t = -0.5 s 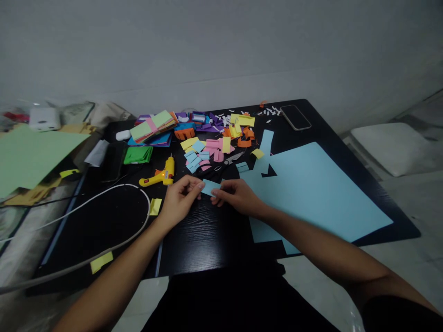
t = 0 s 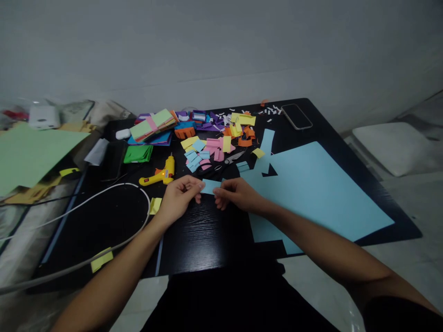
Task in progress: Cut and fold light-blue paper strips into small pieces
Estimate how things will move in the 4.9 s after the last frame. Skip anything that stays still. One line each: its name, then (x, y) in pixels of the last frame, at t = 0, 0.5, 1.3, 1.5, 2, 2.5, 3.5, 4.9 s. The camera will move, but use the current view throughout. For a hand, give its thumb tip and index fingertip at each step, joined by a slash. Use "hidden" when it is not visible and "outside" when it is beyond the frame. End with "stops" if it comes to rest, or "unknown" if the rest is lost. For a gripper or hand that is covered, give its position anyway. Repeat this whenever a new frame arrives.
small light-blue paper strip: (210, 187) (210, 184) (205, 197) (206, 197) (209, 198) (212, 198) (213, 201) (217, 203)
left hand: (206, 184)/(203, 187) (204, 183)/(202, 187) (209, 186)/(207, 191) (210, 186)/(208, 191) (211, 188)/(210, 192) (213, 189)/(211, 192) (213, 193)/(212, 196) (212, 195)/(211, 198)
right hand: (211, 191)/(217, 200) (214, 185)/(217, 190) (213, 199)/(214, 196) (214, 196)/(214, 193) (215, 193)/(215, 190) (217, 190)/(214, 191) (214, 194)/(215, 196) (214, 197)/(214, 198)

